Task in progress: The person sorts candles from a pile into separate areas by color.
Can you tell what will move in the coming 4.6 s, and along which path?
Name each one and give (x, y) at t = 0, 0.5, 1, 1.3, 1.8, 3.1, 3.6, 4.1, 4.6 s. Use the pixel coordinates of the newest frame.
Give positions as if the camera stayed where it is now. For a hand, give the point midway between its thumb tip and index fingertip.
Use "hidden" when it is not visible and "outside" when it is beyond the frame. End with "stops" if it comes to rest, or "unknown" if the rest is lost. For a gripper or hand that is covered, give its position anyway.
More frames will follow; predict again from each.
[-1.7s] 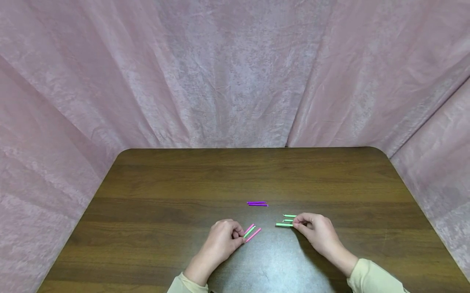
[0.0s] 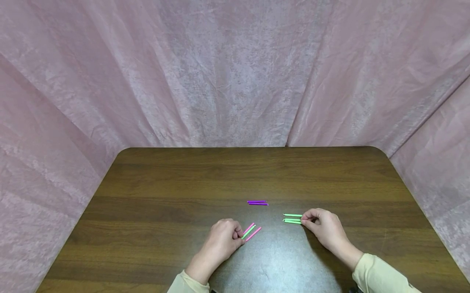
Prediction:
green candle: (250, 232) (250, 232) (250, 232) (250, 232) (250, 233) (258, 227) (264, 224) (275, 225) (281, 224)
pink candle: (248, 230) (248, 230) (248, 230) (248, 230) (243, 221) stops
left hand: (240, 239) (240, 238) (239, 238) (240, 237) (239, 239) (245, 229) (252, 227) (263, 227) (269, 225)
right hand: (300, 220) (299, 221) (299, 221) (299, 220) (299, 220) (291, 232) (285, 236) (278, 243) (275, 247)

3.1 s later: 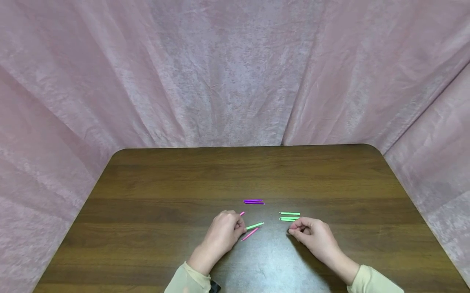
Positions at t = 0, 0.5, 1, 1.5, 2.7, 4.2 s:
green candle: (254, 226) (261, 223) (271, 224) (277, 223) (290, 223) (292, 222)
left hand: (242, 228) (248, 226) (259, 226) (265, 224) (274, 223) (267, 225)
right hand: (288, 230) (282, 234) (274, 241) (272, 245) (272, 247) (271, 242)

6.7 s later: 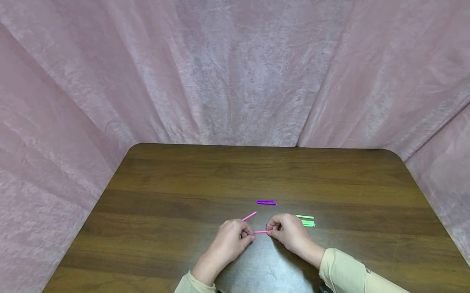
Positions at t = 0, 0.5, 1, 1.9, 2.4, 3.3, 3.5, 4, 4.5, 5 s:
pink candle: (261, 232) (257, 229) (252, 221) (239, 215) stops
left hand: (250, 237) (251, 238) (252, 234) (242, 227) (237, 223) stops
right hand: (266, 231) (263, 228) (259, 220) (245, 214) (241, 215) (248, 218) (250, 220) (254, 224) (258, 226) (262, 226)

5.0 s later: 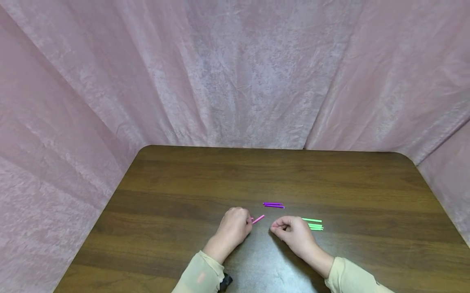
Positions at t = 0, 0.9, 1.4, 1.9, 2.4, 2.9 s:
pink candle: (257, 220) (255, 223) (254, 226) (249, 225) (247, 223) (245, 221)
left hand: (246, 223) (245, 225) (244, 227) (240, 225) (237, 221) (235, 220)
right hand: (269, 227) (274, 230) (274, 231) (275, 232) (277, 233) (278, 234)

